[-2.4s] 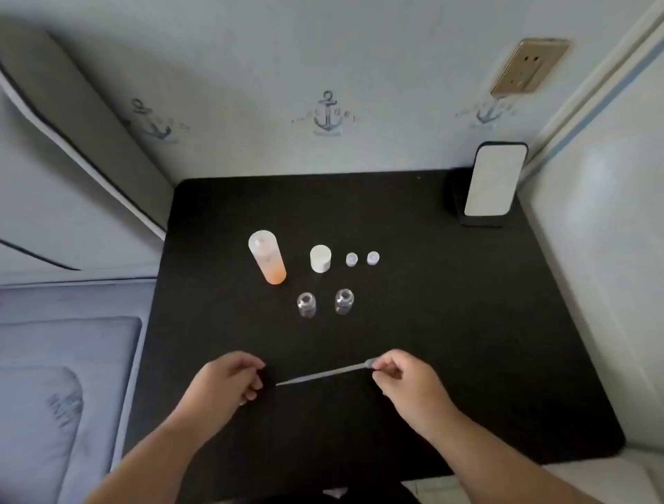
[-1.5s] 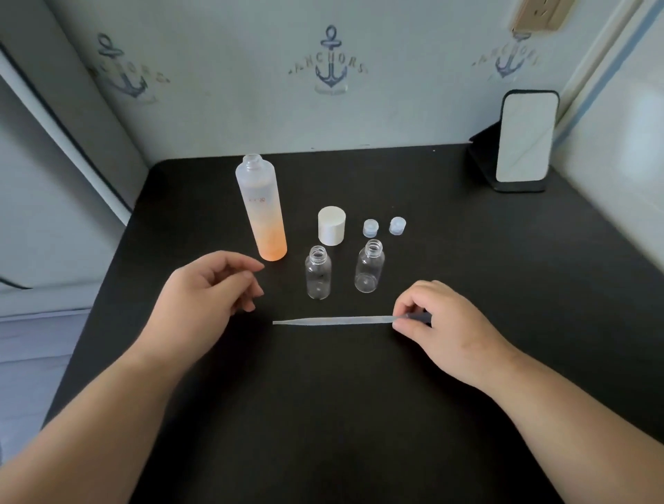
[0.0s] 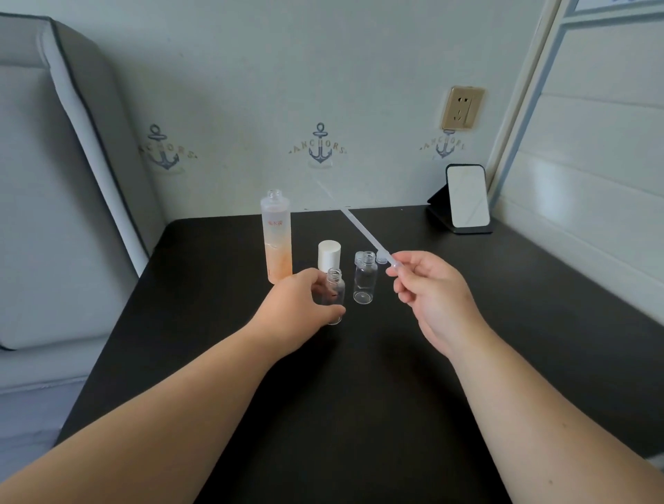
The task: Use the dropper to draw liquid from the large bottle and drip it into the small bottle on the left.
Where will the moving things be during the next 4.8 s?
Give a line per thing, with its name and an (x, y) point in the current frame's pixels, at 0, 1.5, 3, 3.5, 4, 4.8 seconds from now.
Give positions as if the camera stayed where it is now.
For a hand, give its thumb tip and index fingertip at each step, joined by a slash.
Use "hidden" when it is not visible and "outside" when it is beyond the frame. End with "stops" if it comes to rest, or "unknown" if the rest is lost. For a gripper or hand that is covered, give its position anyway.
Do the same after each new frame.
clear plastic dropper: (363, 231) (369, 224) (390, 202) (390, 197) (351, 211) (374, 221)
large frosted orange bottle: (277, 239) (282, 244) (283, 247) (285, 247) (299, 252) (308, 257)
small clear bottle: (333, 297) (342, 317) stops
left hand: (341, 311)/(331, 293) (300, 248)/(287, 247) (293, 263)/(280, 241) (293, 264)/(281, 237) (301, 272)/(294, 243) (307, 274)/(301, 239)
right hand: (398, 271)/(390, 258) (402, 252)/(396, 240) (440, 189)/(438, 192) (436, 177)/(435, 183) (385, 184)/(384, 191) (416, 200)/(414, 200)

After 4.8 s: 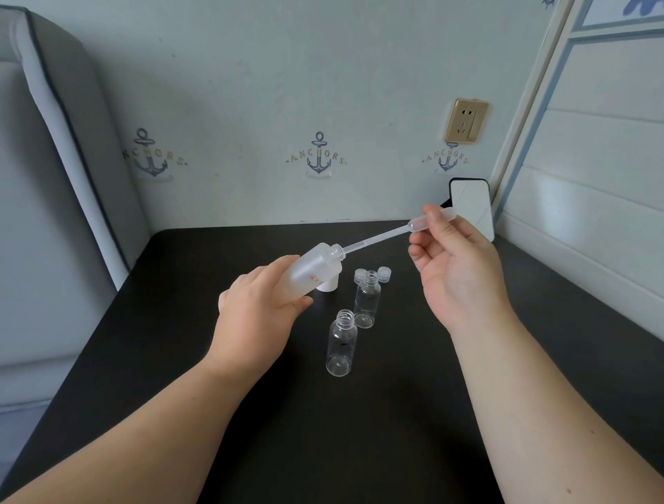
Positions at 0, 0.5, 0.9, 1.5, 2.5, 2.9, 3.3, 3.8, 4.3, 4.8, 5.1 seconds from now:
clear plastic dropper: (379, 238) (398, 242) (408, 239) (413, 255) (412, 264) (409, 269) (409, 275) (394, 284) (394, 288) (403, 284) (413, 273)
large frosted orange bottle: (304, 276) (299, 274) (295, 270) (281, 275) stops
small clear bottle: (341, 345) (341, 345) (341, 345) (341, 345) (319, 320) (318, 320) (320, 324) (323, 329) (325, 333) (325, 333) (325, 326)
left hand: (304, 295)/(298, 256) (300, 294)/(295, 258) (297, 293)/(294, 260) (305, 284)/(275, 259) (325, 340)/(325, 321) (320, 341)/(321, 325) (322, 344)/(329, 324) (328, 348)/(338, 315) (330, 351)/(334, 317) (330, 350)/(335, 320) (334, 350)/(330, 322)
right hand: (426, 216)/(424, 216) (458, 234)/(453, 231) (470, 236)/(462, 235) (463, 242)/(454, 242) (461, 249)/(456, 254) (461, 250)/(453, 254) (459, 250)/(450, 253) (439, 257)/(431, 259) (437, 261)/(429, 257) (448, 258)/(444, 256) (467, 253)/(457, 252)

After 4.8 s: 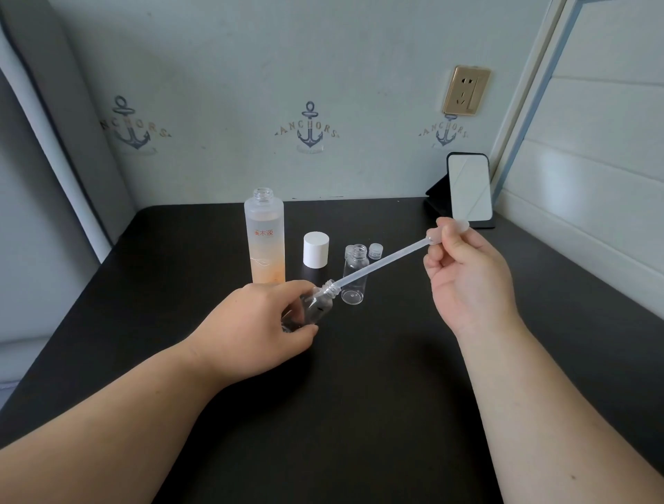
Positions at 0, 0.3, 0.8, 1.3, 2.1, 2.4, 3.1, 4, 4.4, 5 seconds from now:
clear plastic dropper: (392, 258) (402, 246) (401, 230) (391, 221) (398, 214) (393, 205) (342, 226) (387, 210) (398, 227) (394, 239)
large frosted orange bottle: (266, 245) (266, 245) (266, 245) (269, 250) (279, 248) (278, 250) (287, 254) (266, 241) (248, 242) (248, 237)
left hand: (314, 324)/(320, 294) (318, 324)/(315, 295) (315, 291)/(305, 279) (286, 263)/(273, 239) (283, 274)/(280, 241) (274, 273)/(274, 238) (279, 276)/(278, 237) (266, 264)/(259, 231) (269, 256)/(239, 228) (279, 276)/(280, 257)
right hand: (440, 230)/(434, 227) (459, 225)/(448, 224) (450, 223)/(443, 225) (449, 224)/(440, 221) (463, 212)/(455, 211) (444, 188)/(445, 189) (383, 210)/(375, 211) (454, 203)/(440, 204) (452, 204)/(441, 204) (447, 205)/(436, 205)

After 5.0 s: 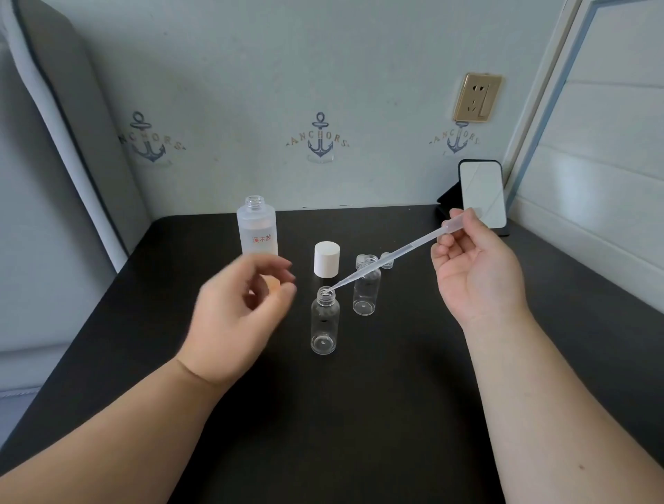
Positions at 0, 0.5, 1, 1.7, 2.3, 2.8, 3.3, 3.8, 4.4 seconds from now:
clear plastic dropper: (406, 249) (406, 247) (393, 260) (394, 265) (403, 249) (404, 236) (393, 227) (398, 219) (397, 229)
large frosted orange bottle: (258, 242) (258, 242) (258, 242) (258, 242) (258, 242) (258, 242) (261, 254) (284, 256) (291, 265)
small clear bottle: (325, 322) (316, 307) (314, 312) (317, 313) (313, 313) (317, 317) stops
left hand: (290, 288)/(291, 269) (328, 328)/(328, 306) (328, 331)/(336, 289) (327, 332)/(335, 286) (326, 328)/(319, 305) (271, 257)/(270, 264) (280, 267)/(255, 240) (289, 283)/(286, 249) (285, 288)/(285, 248)
right hand: (460, 215)/(448, 215) (457, 214)/(446, 212) (441, 222)/(433, 225) (438, 226)/(434, 226) (460, 218)/(448, 220) (450, 224)/(443, 217) (451, 221)/(442, 216) (460, 214)/(451, 215) (449, 217)/(450, 214)

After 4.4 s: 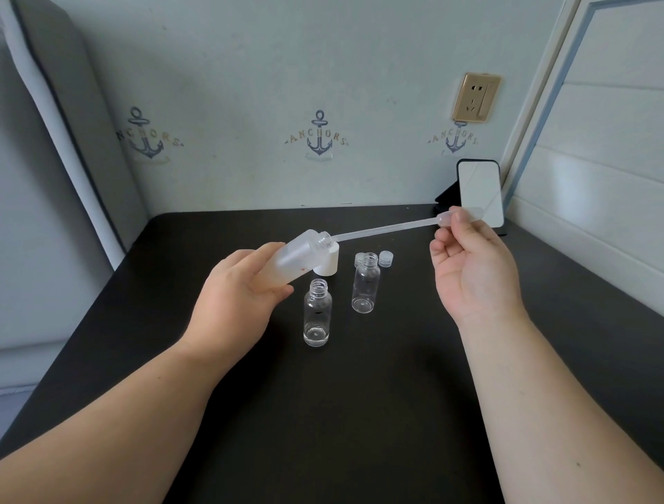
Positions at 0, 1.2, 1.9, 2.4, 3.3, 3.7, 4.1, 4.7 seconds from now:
clear plastic dropper: (396, 228) (366, 241) (398, 218) (401, 225) (399, 246) (399, 247) (394, 257) (390, 261)
large frosted orange bottle: (290, 263) (300, 267) (277, 252) (267, 252) (261, 248) stops
left hand: (284, 286)/(284, 245) (291, 288)/(285, 245) (282, 275)/(276, 248) (282, 269)/(271, 252) (312, 289)/(306, 276) (327, 322)/(320, 306) (332, 325)/(329, 303) (328, 327)/(329, 306)
right hand: (449, 216)/(450, 212) (413, 229)/(404, 224) (463, 212)/(453, 213) (460, 215)/(451, 214) (450, 221)/(441, 219) (451, 221)/(441, 218) (444, 220)/(433, 214) (435, 224)/(434, 226)

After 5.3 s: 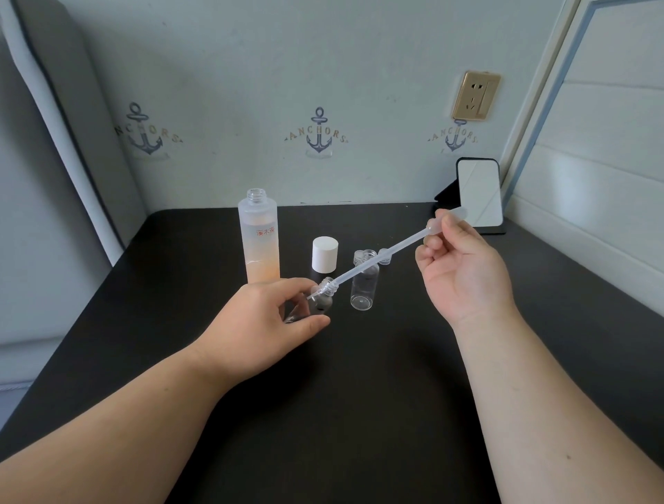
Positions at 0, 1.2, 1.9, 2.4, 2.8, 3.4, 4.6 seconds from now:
clear plastic dropper: (389, 253) (405, 238) (388, 225) (395, 210) (400, 217) (380, 233) (393, 224)
large frosted orange bottle: (260, 244) (260, 244) (261, 248) (285, 252) (288, 251) (296, 263) (287, 257)
left hand: (325, 320)/(325, 301) (325, 321)/(314, 301) (283, 267)/(263, 237) (293, 281)/(286, 242) (284, 279)/(282, 243) (285, 288)/(281, 245) (280, 282)/(273, 242)
right hand: (436, 220)/(434, 217) (456, 216)/(449, 209) (454, 214)/(441, 208) (463, 210)/(452, 205) (463, 212)/(455, 206) (432, 218)/(437, 217) (457, 211)/(445, 209)

